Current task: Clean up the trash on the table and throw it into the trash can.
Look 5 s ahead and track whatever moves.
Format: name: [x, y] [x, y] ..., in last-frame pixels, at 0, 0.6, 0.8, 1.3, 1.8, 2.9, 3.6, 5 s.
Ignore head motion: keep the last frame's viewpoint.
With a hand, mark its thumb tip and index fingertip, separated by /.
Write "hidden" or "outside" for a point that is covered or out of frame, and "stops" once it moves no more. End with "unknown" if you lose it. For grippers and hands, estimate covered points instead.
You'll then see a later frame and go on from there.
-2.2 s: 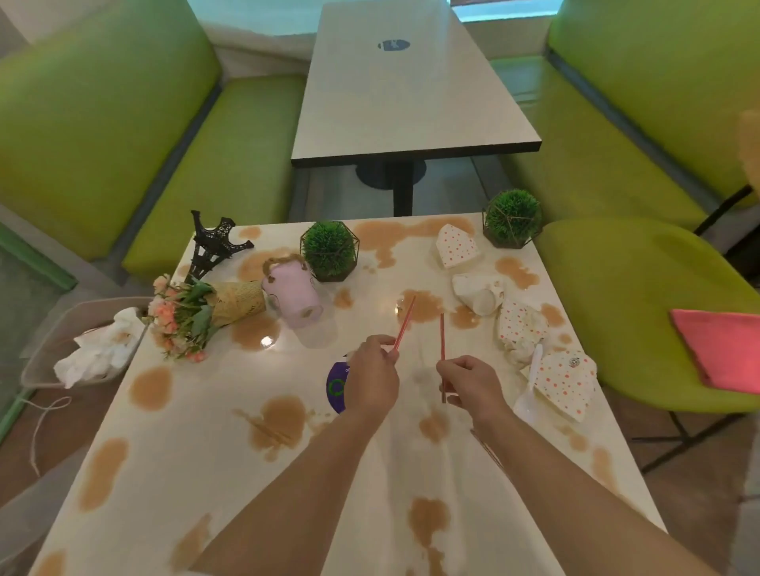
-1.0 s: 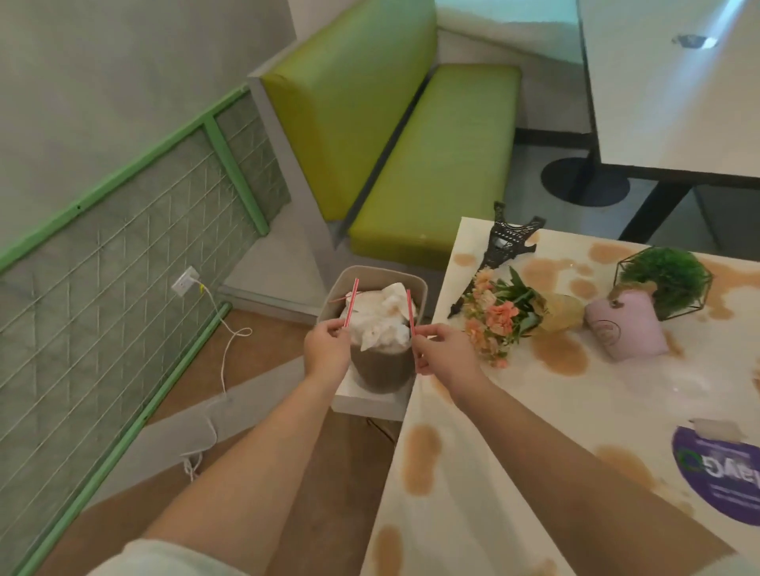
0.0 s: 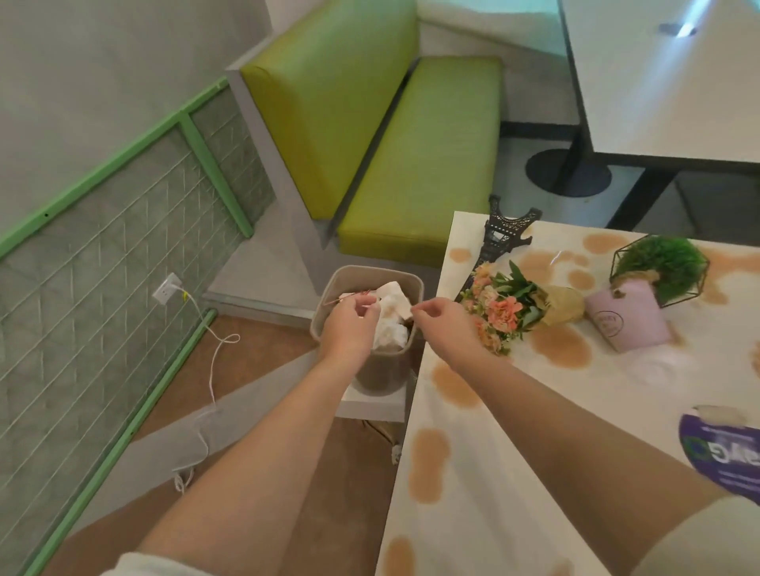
red straw: outside outside outside outside outside outside [526, 351] hidden
white plastic spoon: outside outside outside outside outside outside [597, 349] hidden
left hand: [374, 301]/[376, 300] [698, 417]/[680, 409] outside outside outside outside [546, 355]/[545, 347] [437, 310]/[435, 314]
right hand: [417, 308]/[411, 308] [754, 459]/[743, 451] outside outside outside outside [604, 380]/[604, 375] [491, 318]/[486, 327]

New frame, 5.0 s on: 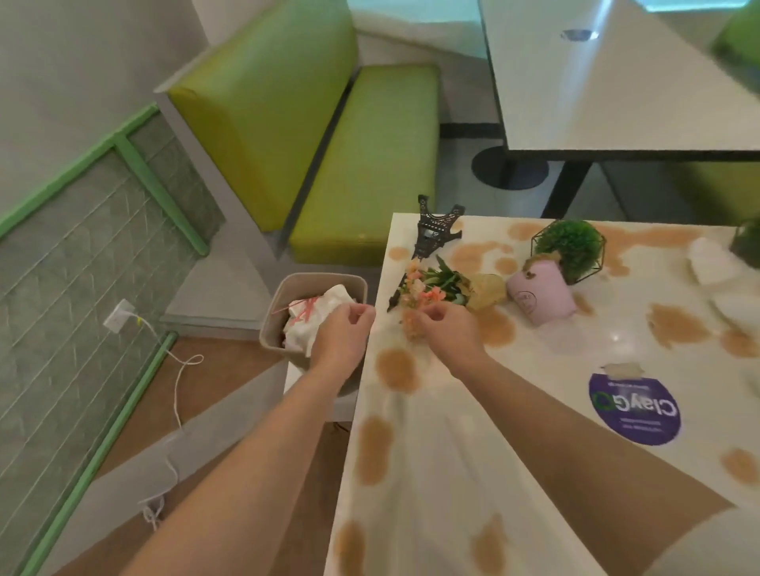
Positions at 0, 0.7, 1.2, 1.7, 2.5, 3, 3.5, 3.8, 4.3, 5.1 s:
small clear plastic piece: hidden hidden hidden outside [639, 359] [373, 342] [281, 307] hidden hidden hidden
flattened polka-dot paper cup: outside outside outside outside [663, 376] [434, 328] [345, 307] [324, 283] [309, 288] [309, 288]
left hand: [369, 306]/[370, 311] outside/[745, 394] outside outside [597, 352]/[587, 343] [370, 333]/[360, 330] [286, 308]/[278, 309] [266, 312]/[271, 307] [319, 297]/[323, 295] [677, 303]/[667, 303]
right hand: [418, 309]/[415, 317] outside outside outside [719, 363]/[742, 363] [450, 318]/[474, 321] [341, 292]/[366, 294] [323, 265]/[344, 268] [354, 294]/[351, 290] [725, 317]/[711, 311]

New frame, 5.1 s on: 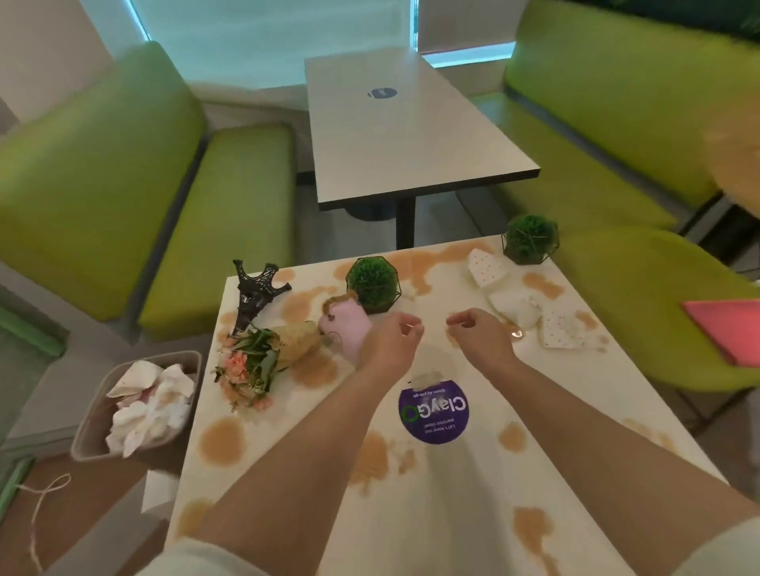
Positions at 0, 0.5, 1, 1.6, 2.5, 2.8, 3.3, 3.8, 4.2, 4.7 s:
crushed polka-dot paper cup: [562, 330] [562, 330] [560, 331] [556, 329] [279, 356] [169, 376] [149, 396] stops
crumpled paper cup: [517, 309] [517, 309] [526, 308] [504, 297] [222, 345] [105, 376] [62, 418] [109, 426] [100, 431] [100, 431]
left hand: [418, 320]/[419, 320] [524, 321]/[520, 317] [532, 317]/[529, 297] [499, 291]/[504, 289] [192, 344]/[204, 339] [71, 386]/[87, 382] [37, 432]/[47, 423] [66, 422]/[81, 409] [119, 377]/[127, 378] [303, 325]/[304, 333]
right hand: [454, 323]/[448, 319] [567, 332]/[570, 321] [565, 342]/[570, 319] [569, 327]/[577, 327] [289, 342]/[300, 337] [172, 365]/[183, 355] [156, 395]/[175, 378] [167, 397]/[168, 387] [176, 370]/[173, 373] [357, 319]/[353, 328]

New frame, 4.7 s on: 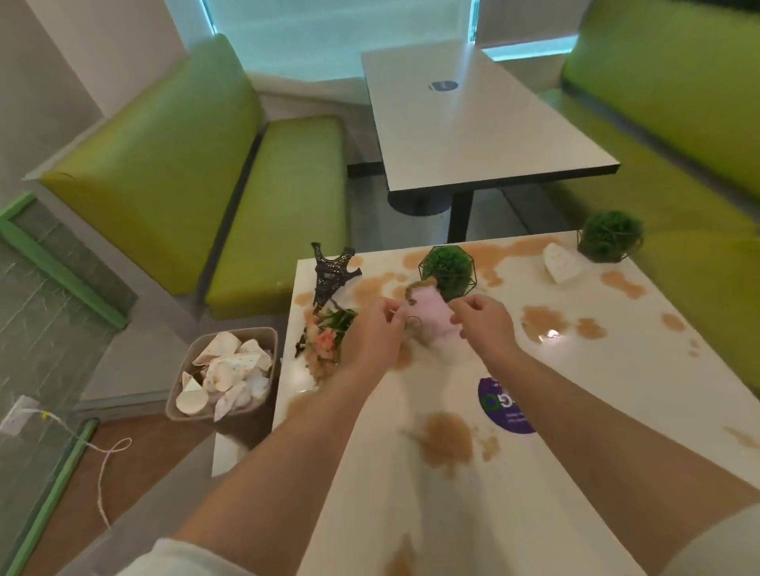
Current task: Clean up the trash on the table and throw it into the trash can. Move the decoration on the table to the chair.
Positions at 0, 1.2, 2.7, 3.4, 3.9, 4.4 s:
folded polka-dot paper cup: [565, 262] [558, 261] [414, 285] [218, 371] [206, 366] [193, 369]
left hand: [403, 305]/[402, 313] [523, 358]/[503, 314] [407, 287]/[389, 281] [174, 378]/[184, 389] [170, 398]/[176, 409] [248, 350]/[259, 361]
right hand: [457, 303]/[451, 312] [558, 263]/[578, 239] [429, 275]/[434, 263] [221, 358]/[228, 352] [213, 360]/[217, 348] [275, 319]/[272, 322]

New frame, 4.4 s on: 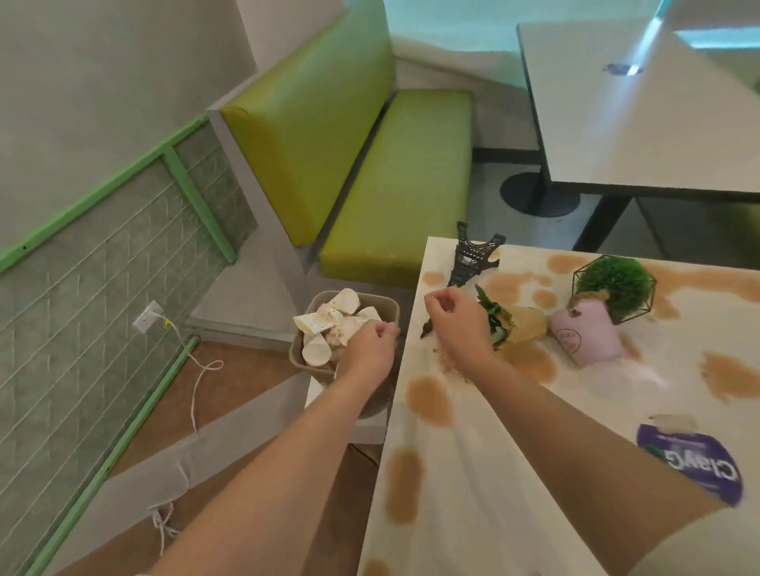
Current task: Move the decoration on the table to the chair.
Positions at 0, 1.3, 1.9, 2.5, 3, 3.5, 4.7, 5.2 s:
pink bucket pot with rope handles: [585, 333] [598, 352] [606, 367] [602, 379] [602, 379] [602, 379] [602, 379] [597, 391]
wrapped flower bouquet: [499, 324] [499, 324] [499, 324] [499, 324] [474, 328] [489, 280] [675, 317] [647, 346]
left hand: [392, 319]/[399, 333] [602, 308]/[587, 323] [632, 378]/[586, 340] [551, 330]/[544, 328] [501, 351]/[491, 354] [502, 345]/[504, 344] [672, 377]/[627, 343] [654, 403]/[616, 357]
right hand: [431, 295]/[426, 297] [674, 324]/[629, 345] [676, 377]/[640, 373] [629, 323]/[620, 310] [525, 330]/[504, 297] [527, 317]/[520, 291] [694, 358]/[688, 334] [657, 393]/[651, 380]

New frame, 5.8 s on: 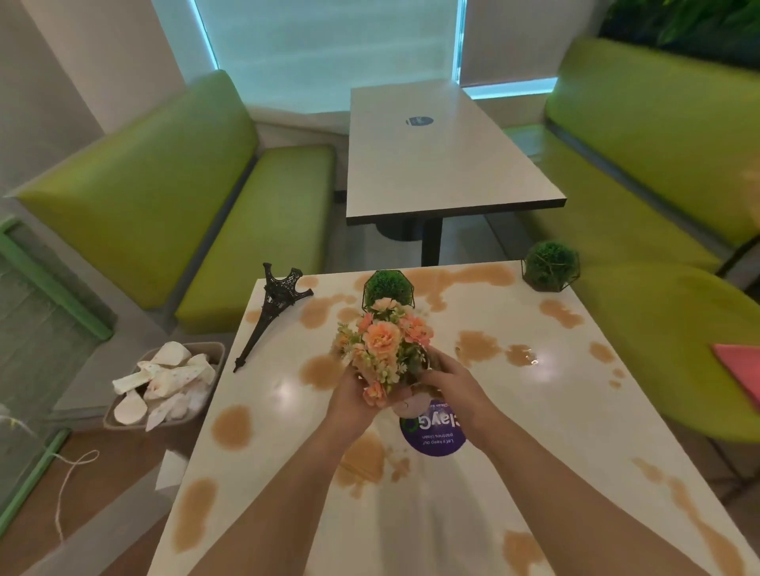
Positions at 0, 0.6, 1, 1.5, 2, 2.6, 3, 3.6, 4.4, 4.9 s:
pink bucket pot with rope handles: [410, 395] [554, 429] [696, 453] outside [751, 371] [682, 302] [658, 288] [661, 291] [653, 284] [653, 284]
wrapped flower bouquet: [384, 344] [574, 357] outside outside outside [721, 238] [686, 237] [688, 244] stops
left hand: [388, 403]/[376, 367] [597, 404]/[547, 370] outside/[759, 401] outside outside/[758, 310] [740, 270]/[697, 258] [687, 272]/[660, 252] [682, 276]/[658, 250] [573, 253]/[550, 258] [554, 255]/[532, 267]
right hand: [413, 375]/[410, 353] [570, 445]/[604, 386] outside outside outside [746, 265]/[730, 260] [719, 251]/[701, 250] [713, 275]/[696, 276] [619, 256]/[606, 256] [578, 255]/[566, 250]

